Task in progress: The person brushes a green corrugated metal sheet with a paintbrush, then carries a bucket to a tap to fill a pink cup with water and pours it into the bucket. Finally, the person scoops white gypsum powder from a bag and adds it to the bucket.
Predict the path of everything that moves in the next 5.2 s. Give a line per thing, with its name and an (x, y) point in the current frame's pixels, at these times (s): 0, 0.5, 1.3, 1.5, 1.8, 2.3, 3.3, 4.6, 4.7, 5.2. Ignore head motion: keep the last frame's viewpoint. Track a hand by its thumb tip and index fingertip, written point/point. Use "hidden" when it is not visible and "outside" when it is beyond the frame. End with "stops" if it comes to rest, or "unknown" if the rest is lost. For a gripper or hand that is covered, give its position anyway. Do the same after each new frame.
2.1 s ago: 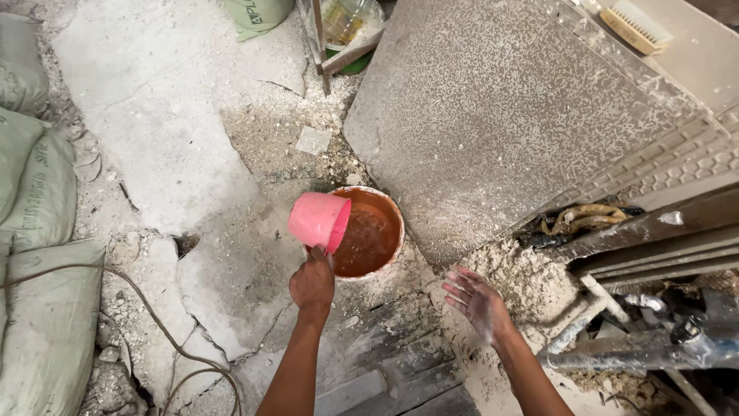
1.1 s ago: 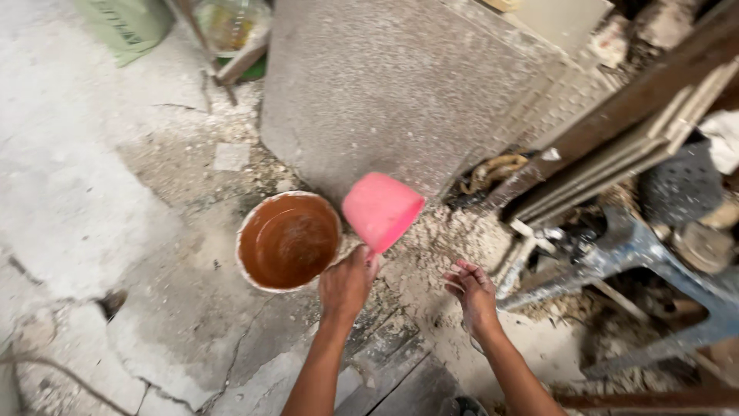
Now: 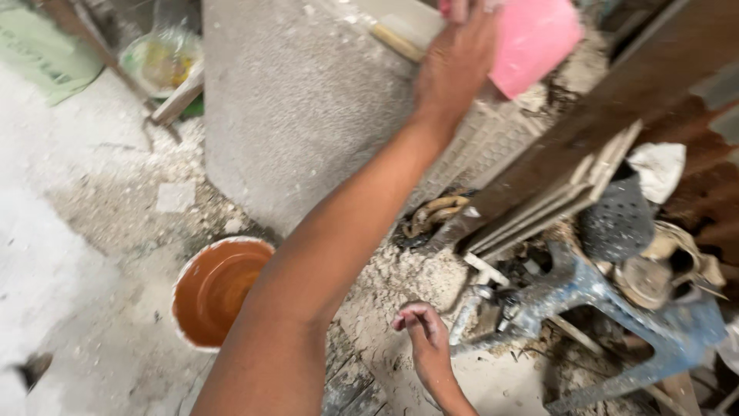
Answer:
pink plastic cup: (525, 40) outside outside outside hidden hidden hidden hidden hidden hidden
orange plastic bucket: (222, 291) (234, 291) hidden hidden hidden hidden outside outside outside outside
left hand: (457, 41)/(489, 6) (196, 299)/(179, 314) unknown
right hand: (409, 313)/(401, 316) (276, 271)/(293, 262) outside unknown

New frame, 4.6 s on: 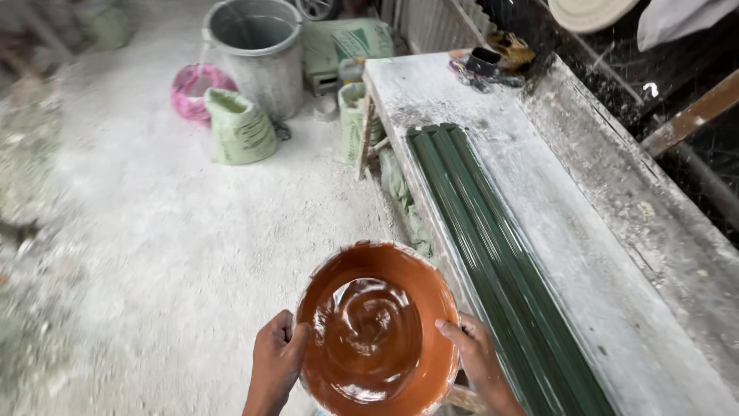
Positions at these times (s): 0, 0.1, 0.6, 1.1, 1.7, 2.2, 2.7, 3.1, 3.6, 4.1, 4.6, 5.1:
orange plastic bucket: (376, 329) (367, 290) (411, 130) (488, 114) (506, 122) (525, 127) stops
open green bag of gypsum powder: (240, 127) (240, 127) (240, 127) (240, 127) (240, 127) (240, 127) (240, 127) (246, 138) (248, 151) (267, 130) (311, 64) (401, 51)
left hand: (304, 326)/(291, 345) (298, 274)/(287, 287) (371, 75)/(357, 81) (467, 64)/(457, 65) (507, 71)/(501, 71) (349, 80)/(345, 81) (248, 87)/(246, 93) (218, 97)/(199, 94) (219, 108)/(217, 116) (231, 58)/(233, 67) outside outside
right hand: (441, 327)/(435, 325) (424, 284)/(421, 284) (455, 133)/(450, 138) (519, 116)/(513, 124) (518, 126)/(508, 131) (416, 99)/(410, 106) (295, 84)/(296, 95) (251, 104)/(267, 103) (260, 116)/(267, 119) (276, 97)/(288, 99) outside outside

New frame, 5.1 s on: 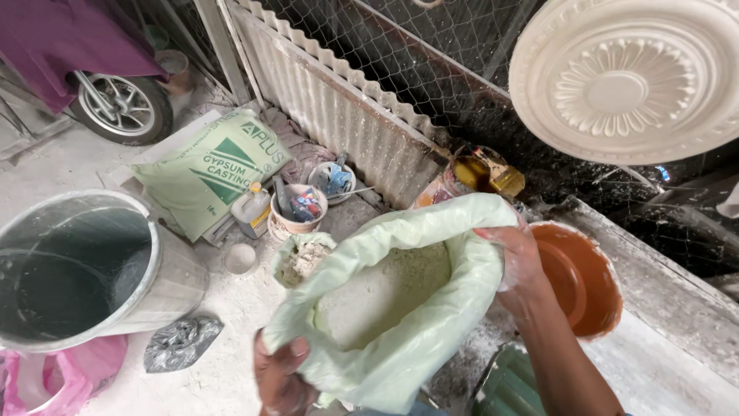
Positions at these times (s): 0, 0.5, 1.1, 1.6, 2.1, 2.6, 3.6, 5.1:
open green bag of gypsum powder: (387, 300) (414, 281) (400, 279) (406, 270) (416, 285) (409, 282) (422, 292) (427, 283)
left hand: (296, 348)/(306, 323) (348, 325)/(343, 303) (328, 306)/(332, 312) (379, 332)/(385, 311) (338, 365)/(350, 341) (362, 262)/(355, 253) (379, 247)/(373, 236) (537, 343)/(520, 313)
right hand: (481, 236)/(472, 213) (469, 219)/(489, 174) (457, 170)/(448, 172) (453, 256)/(462, 232) (500, 252)/(501, 233) (386, 246)/(391, 238) (393, 319)/(385, 323) (569, 255)/(546, 249)

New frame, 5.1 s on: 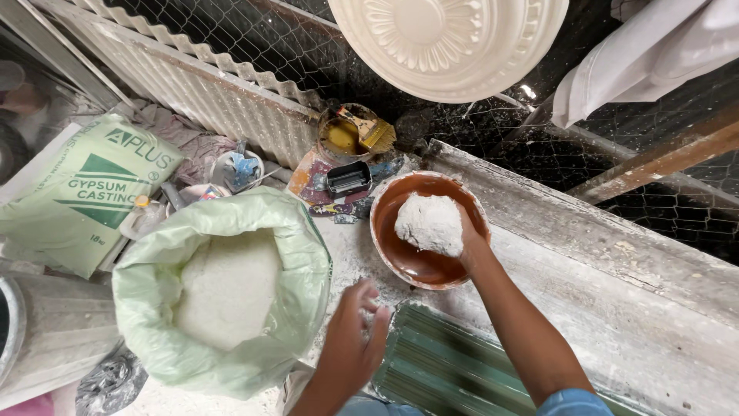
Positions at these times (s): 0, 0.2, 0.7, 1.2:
orange plastic bucket: (428, 231) (428, 231) (419, 235) (403, 249)
left hand: (380, 312)/(369, 283) (405, 271)/(378, 269) (383, 269)/(364, 258) (375, 319)/(346, 286)
right hand: (441, 199)/(420, 199) (437, 196)/(421, 203) (415, 217)/(431, 218) (370, 227)/(391, 222)

